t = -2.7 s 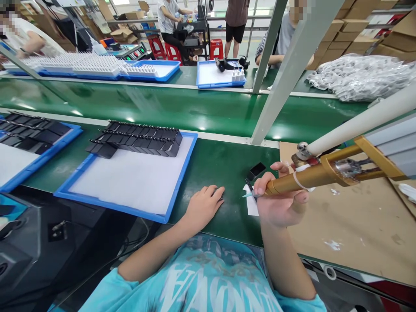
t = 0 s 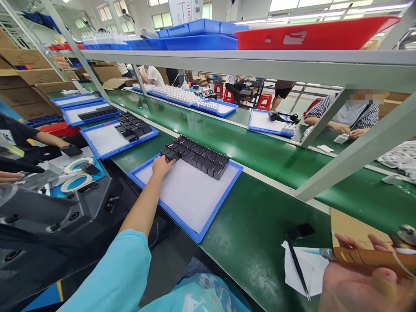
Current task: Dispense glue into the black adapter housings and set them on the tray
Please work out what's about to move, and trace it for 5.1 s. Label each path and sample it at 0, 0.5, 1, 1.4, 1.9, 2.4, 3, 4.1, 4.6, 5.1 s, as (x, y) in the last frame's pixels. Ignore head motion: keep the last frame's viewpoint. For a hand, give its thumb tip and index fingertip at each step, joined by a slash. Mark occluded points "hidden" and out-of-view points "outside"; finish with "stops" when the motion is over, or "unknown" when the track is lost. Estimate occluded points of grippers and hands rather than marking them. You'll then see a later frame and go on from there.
gold glue dispenser: (384, 260) outside outside outside stops
black tweezers: (298, 267) (298, 267) (298, 267) (298, 267) (298, 267) (298, 267) (298, 267) (307, 272) (354, 286) (368, 306)
white tissue sheet: (304, 270) (304, 270) (304, 270) (304, 270) (304, 270) (304, 270) (304, 270) (307, 282) (356, 299) outside
left hand: (175, 160)/(169, 163) (172, 162)/(167, 168) (216, 208)/(213, 214) (282, 268)/(278, 272) (302, 250)/(289, 251) (283, 215)/(276, 217) (294, 234)/(290, 237) (284, 233)/(289, 229) (283, 235)/(289, 230) (283, 237)/(287, 235)
right hand: (379, 264)/(399, 251) (381, 254)/(400, 243) (376, 248)/(394, 241) (344, 243)/(328, 250) (293, 238)/(301, 258) (323, 244)/(321, 236) (315, 237)/(313, 258) (303, 271)/(300, 262) (357, 291)/(348, 278) (295, 233)/(301, 216)

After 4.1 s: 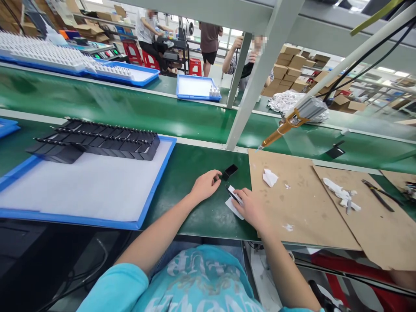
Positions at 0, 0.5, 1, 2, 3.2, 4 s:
black tweezers: (235, 198) (258, 191) (263, 197) stops
white tissue sheet: (235, 204) (258, 197) (269, 197) stops
left hand: (218, 180)/(222, 176) (218, 182)/(222, 177) (218, 184)/(221, 181) (219, 186)/(222, 187) (228, 189)/(233, 187) (229, 193)/(232, 187)
right hand: (234, 199)/(232, 194) (260, 192)/(257, 188) (225, 177)/(228, 163) (232, 178)/(230, 173) (223, 188)/(216, 179) (224, 185)/(216, 179)

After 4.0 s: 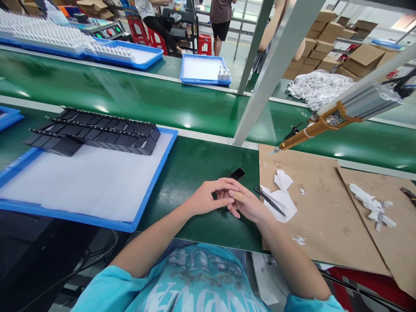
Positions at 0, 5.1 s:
left hand: (233, 200)/(238, 192) (232, 183)/(229, 165)
right hand: (227, 190)/(220, 181) (220, 183)/(221, 168)

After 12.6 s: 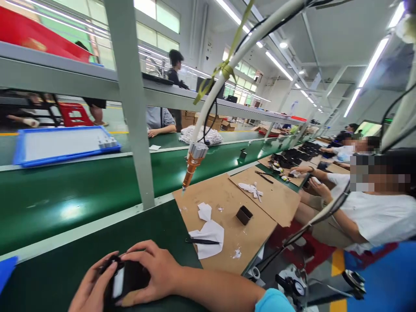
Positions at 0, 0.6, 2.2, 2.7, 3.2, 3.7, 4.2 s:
gold glue dispenser: (192, 165) (192, 165) (192, 165) (192, 165) (192, 165) (191, 171) (173, 241)
black adapter housing: (125, 280) (115, 285) (90, 275) (114, 237) (63, 290) outside outside
left hand: (112, 262)/(114, 255) (87, 272)/(119, 250) (109, 271)/(101, 260) (128, 243)/(117, 228) (80, 295)/(75, 266) outside outside
right hand: outside/(120, 258) (117, 303)/(115, 264) (116, 297)/(115, 270) unknown

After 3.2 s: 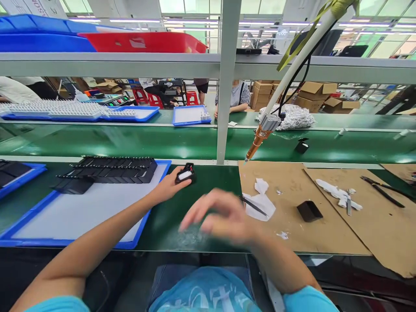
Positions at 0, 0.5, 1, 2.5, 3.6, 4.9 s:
gold glue dispenser: (259, 138) (259, 143) (232, 175) (220, 176) (236, 177) (234, 176)
black adapter housing: (185, 175) (170, 211) (190, 215) (193, 214) (185, 212) (185, 214)
left hand: (190, 180)/(189, 170) (175, 216)/(172, 202) (195, 221)/(193, 210) (199, 219)/(195, 205) (186, 213)/(191, 204) (185, 209)/(186, 199)

